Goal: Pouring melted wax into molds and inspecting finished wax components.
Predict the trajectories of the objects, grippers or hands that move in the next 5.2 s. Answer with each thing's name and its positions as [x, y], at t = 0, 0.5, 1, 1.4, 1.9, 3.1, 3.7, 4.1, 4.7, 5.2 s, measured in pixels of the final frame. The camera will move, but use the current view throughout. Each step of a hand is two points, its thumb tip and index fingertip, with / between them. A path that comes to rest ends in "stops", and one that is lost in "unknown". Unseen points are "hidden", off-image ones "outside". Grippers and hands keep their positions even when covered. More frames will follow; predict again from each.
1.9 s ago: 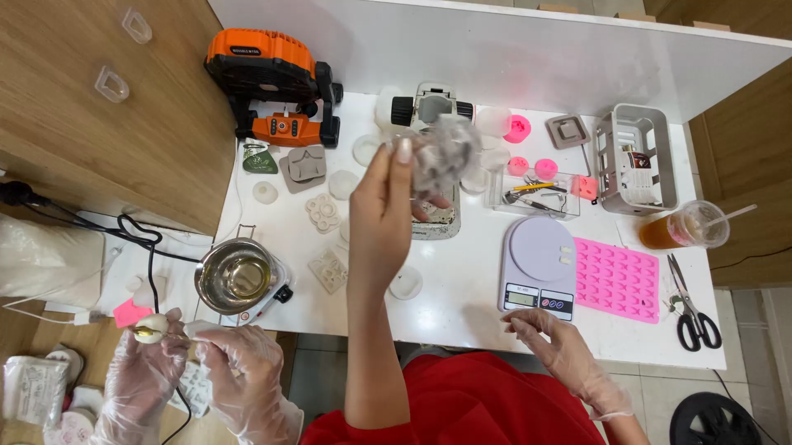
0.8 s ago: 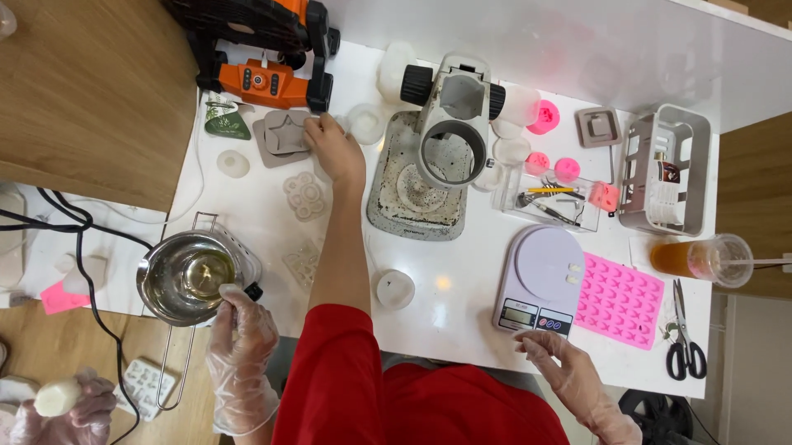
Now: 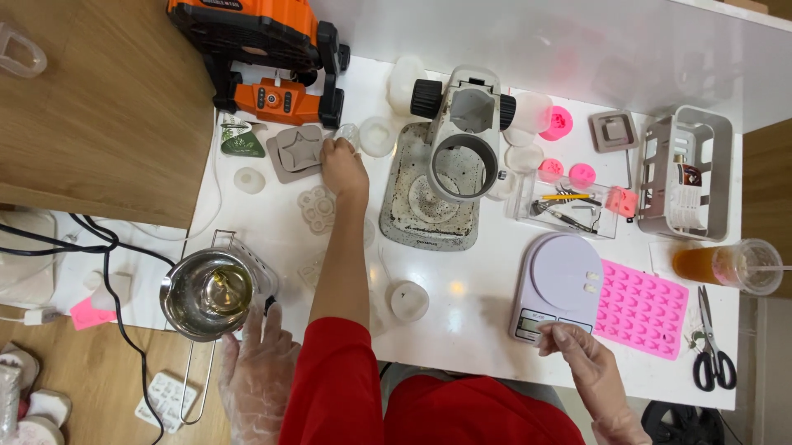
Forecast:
long gold spoon: [235, 294] [235, 294] [235, 294] [235, 294] [235, 294] [242, 256] [262, 253] [277, 241] [328, 233] [369, 244]
left hand: [354, 157]/[351, 152] [386, 183]/[372, 165] [339, 367]/[322, 363] [272, 395]/[285, 386] [271, 358]/[286, 348] [275, 359]/[296, 344] [277, 357]/[298, 342] [278, 357]/[299, 341] [277, 356]/[304, 337] [280, 354]/[306, 333]
right hand: [559, 331]/[537, 332] [567, 325]/[542, 325] [555, 362]/[525, 357] outside/[388, 402] [230, 372]/[231, 340] [208, 256]/[210, 260] [250, 231]/[246, 243] [266, 219]/[264, 227] [323, 218]/[316, 223] [365, 231]/[361, 237]

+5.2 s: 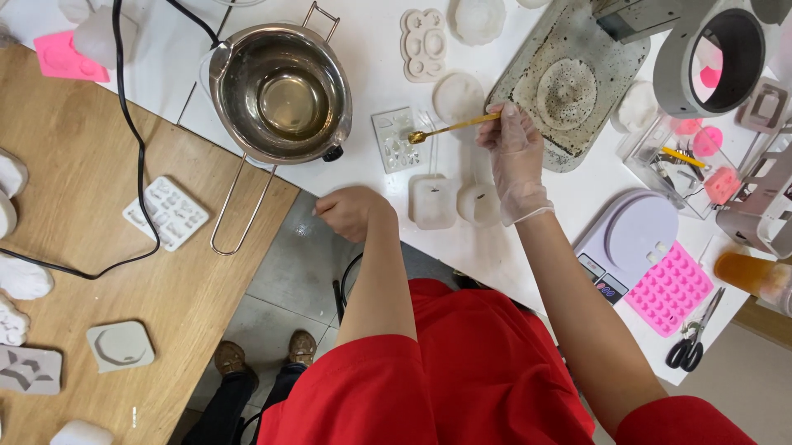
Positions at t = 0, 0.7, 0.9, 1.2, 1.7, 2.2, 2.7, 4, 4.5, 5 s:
long gold spoon: [459, 125] [454, 125] [454, 125] [449, 123] [448, 124] [445, 124] [445, 121] [453, 121] [389, 49] [348, 94]
right hand: [502, 108]/[488, 114] [501, 106]/[489, 115] [499, 104]/[486, 113] [489, 98]/[478, 109] [483, 95]/[473, 106] [474, 96]/[463, 107] [482, 92]/[471, 105] [519, 90]/[501, 103] [446, 19]/[426, 39] [379, 55]/[361, 74]

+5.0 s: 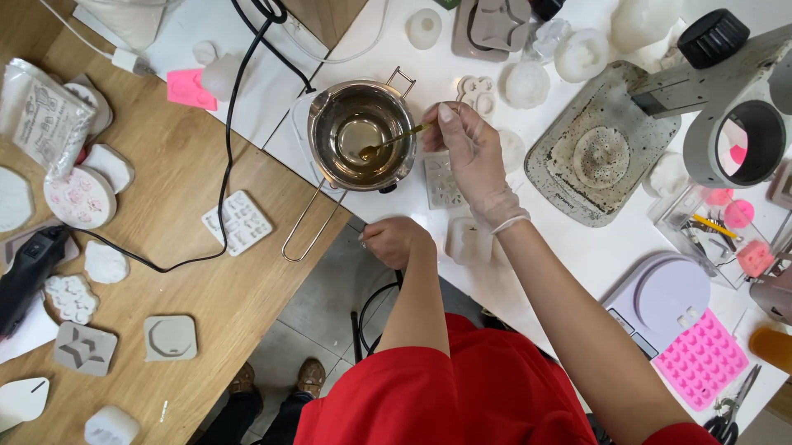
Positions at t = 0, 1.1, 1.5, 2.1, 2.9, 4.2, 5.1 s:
long gold spoon: [401, 136] [475, 142] [496, 170] [489, 171] [492, 173] [391, 151] [481, 148]
right hand: [443, 106]/[425, 119] [521, 117]/[501, 127] [535, 157]/[518, 161] [523, 148]/[506, 152] [529, 149]/[514, 151] [434, 121]/[416, 134] [523, 130]/[504, 138]

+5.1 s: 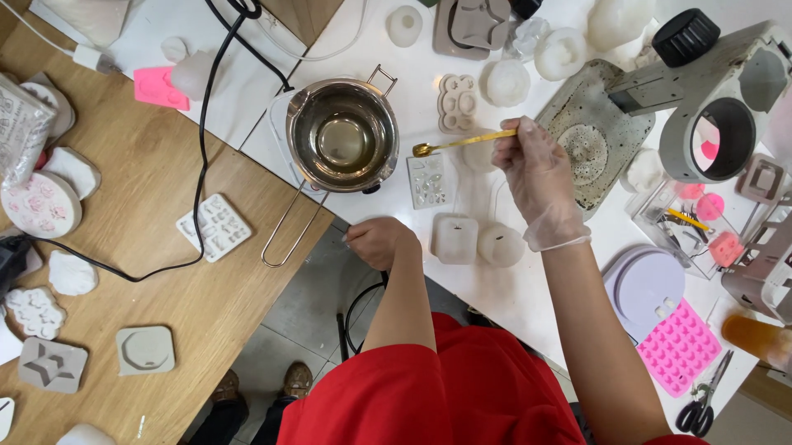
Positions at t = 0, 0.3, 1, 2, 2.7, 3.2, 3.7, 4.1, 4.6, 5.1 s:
long gold spoon: [468, 141] [475, 155] [456, 160] [457, 158] [454, 156] [455, 156] [445, 162] [443, 165] stops
right hand: [509, 123]/[491, 131] [524, 138]/[510, 146] [489, 144]/[479, 149] [475, 145]/[468, 148] [456, 147]/[452, 149] [456, 158]/[450, 159] [459, 163]/[452, 163] [464, 162]/[457, 161] [476, 159]/[468, 159] [484, 155]/[477, 153]

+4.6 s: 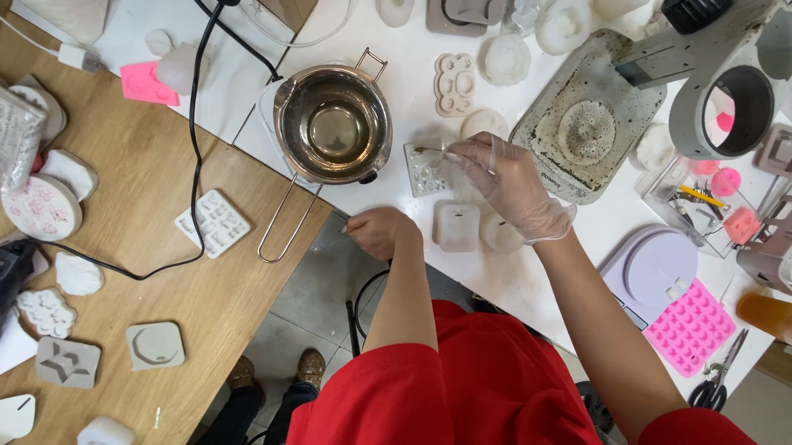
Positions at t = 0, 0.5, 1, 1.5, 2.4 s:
right hand: [470, 140]/[463, 140] [479, 135]/[472, 134] [482, 131]/[474, 130] [476, 132]/[466, 131] [481, 126]/[470, 126]

